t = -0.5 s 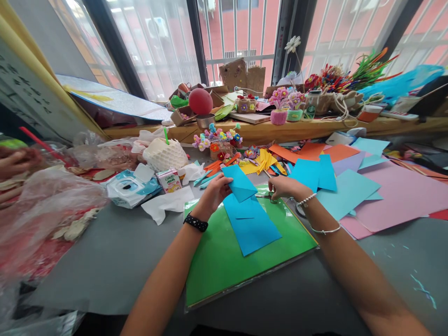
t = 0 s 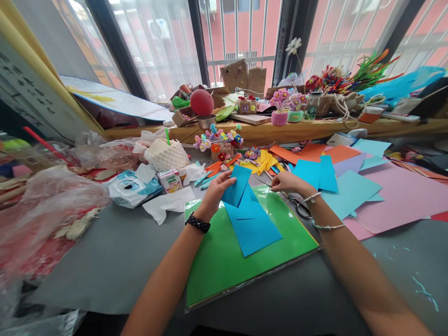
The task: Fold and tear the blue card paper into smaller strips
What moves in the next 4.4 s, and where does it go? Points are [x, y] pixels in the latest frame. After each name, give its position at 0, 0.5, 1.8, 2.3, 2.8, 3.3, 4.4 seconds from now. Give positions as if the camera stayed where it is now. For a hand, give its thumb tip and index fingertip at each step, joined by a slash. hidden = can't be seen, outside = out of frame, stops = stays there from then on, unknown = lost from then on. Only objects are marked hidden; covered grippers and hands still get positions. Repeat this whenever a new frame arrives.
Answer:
small blue card: [237, 186] [242, 192] [242, 195] stops
small metal scissors: [271, 181] [265, 185] stops
left hand: [238, 180]/[236, 173] [245, 183]/[244, 186] [245, 184]/[244, 188] stops
right hand: [271, 189]/[274, 192] [267, 194]/[271, 198] [263, 200]/[275, 193] [262, 199]/[277, 188] [265, 197]/[277, 191] [261, 198]/[276, 189] [264, 199]/[278, 192]

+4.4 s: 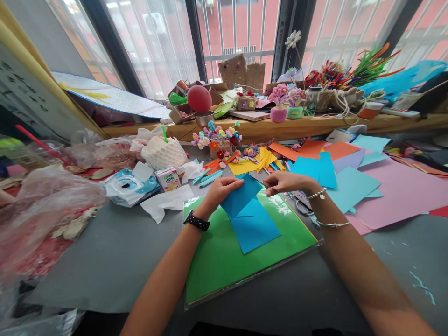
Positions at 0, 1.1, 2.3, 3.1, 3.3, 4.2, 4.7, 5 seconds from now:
small blue card: [242, 195] [242, 196] [243, 192] [250, 184] [253, 179] [239, 172] [243, 179] [245, 183]
small metal scissors: [262, 184] [264, 184] [269, 177] [263, 193] stops
left hand: [245, 182]/[244, 187] [246, 185]/[245, 190] [243, 185]/[242, 186] [241, 180]/[239, 183] [238, 177]/[237, 180] [234, 171]/[232, 183] [236, 171]/[233, 186] [236, 173]/[233, 188]
right hand: [263, 196]/[277, 189] [262, 197]/[278, 188] [263, 194]/[273, 194] [254, 171]/[255, 172] [260, 166]/[262, 167] [249, 170]/[250, 174] [248, 175]/[249, 176] [247, 176]/[248, 179]

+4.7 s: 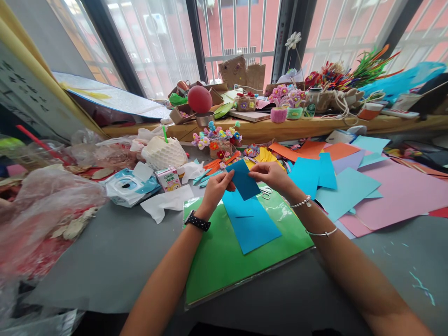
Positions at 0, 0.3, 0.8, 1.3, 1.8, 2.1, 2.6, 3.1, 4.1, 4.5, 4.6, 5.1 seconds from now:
small blue card: [244, 179] [245, 184] [249, 191] [241, 179] [247, 194] [253, 188] [256, 170] [240, 175] [240, 175] [240, 173] [244, 174] [245, 186]
left hand: [236, 171]/[234, 186] [236, 173]/[233, 188] [245, 185]/[242, 188] [237, 176]/[233, 184] [245, 186]/[245, 187] [243, 184]/[242, 185] [245, 184]/[246, 185] [242, 177]/[237, 187] [240, 177]/[238, 170] [236, 176]/[236, 173] stops
right hand: [248, 175]/[249, 177] [247, 177]/[248, 179] [249, 183]/[249, 185] [264, 169]/[265, 172] [249, 187]/[248, 189] [253, 180]/[251, 183] [260, 164]/[258, 168] [240, 183]/[240, 167] [241, 183]/[232, 173] [248, 174]/[243, 174] [249, 171]/[245, 169] [245, 174]/[242, 172]

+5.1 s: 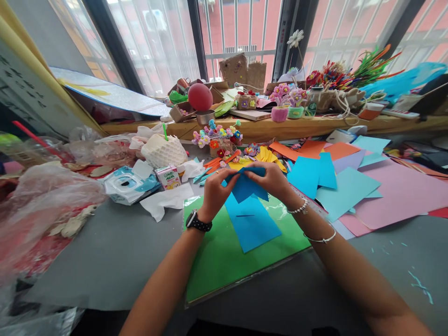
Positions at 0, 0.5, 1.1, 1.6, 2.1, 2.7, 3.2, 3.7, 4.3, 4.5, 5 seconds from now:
small blue card: [246, 185] [245, 187] [244, 188] [243, 188] [244, 188] [248, 188] [249, 192] [249, 193] [248, 191] [249, 189] [245, 189]

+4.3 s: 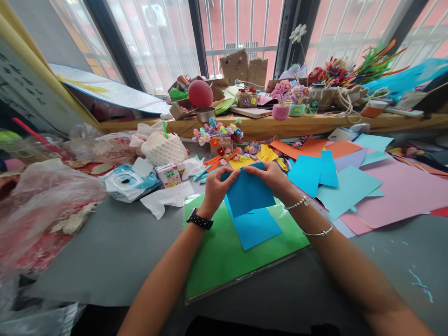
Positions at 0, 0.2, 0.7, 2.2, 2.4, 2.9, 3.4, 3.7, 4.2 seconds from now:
small blue card: [249, 189] [249, 187] [245, 187] [243, 180] [243, 180] [245, 178] [243, 177] [244, 175] [242, 172]

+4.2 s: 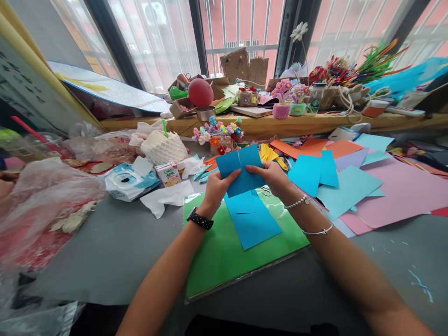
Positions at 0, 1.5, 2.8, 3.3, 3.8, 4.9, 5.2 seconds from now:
small blue card: [242, 171] [238, 161] [227, 162] [228, 163] [232, 171] [241, 183] [244, 206]
torn blue card strip: hidden hidden [250, 155] [255, 152] [259, 147] [244, 178] [243, 193]
left hand: [240, 172]/[239, 169] [244, 175]/[242, 172] [241, 171]/[240, 173] [242, 172]/[241, 178] [248, 178]/[248, 193] [232, 164]/[238, 170] [233, 171]/[234, 174]
right hand: [247, 168]/[245, 168] [248, 168]/[247, 171] [247, 168]/[247, 170] [253, 164]/[255, 168] [259, 155]/[258, 163] [247, 179]/[259, 187] [249, 196]/[260, 205]

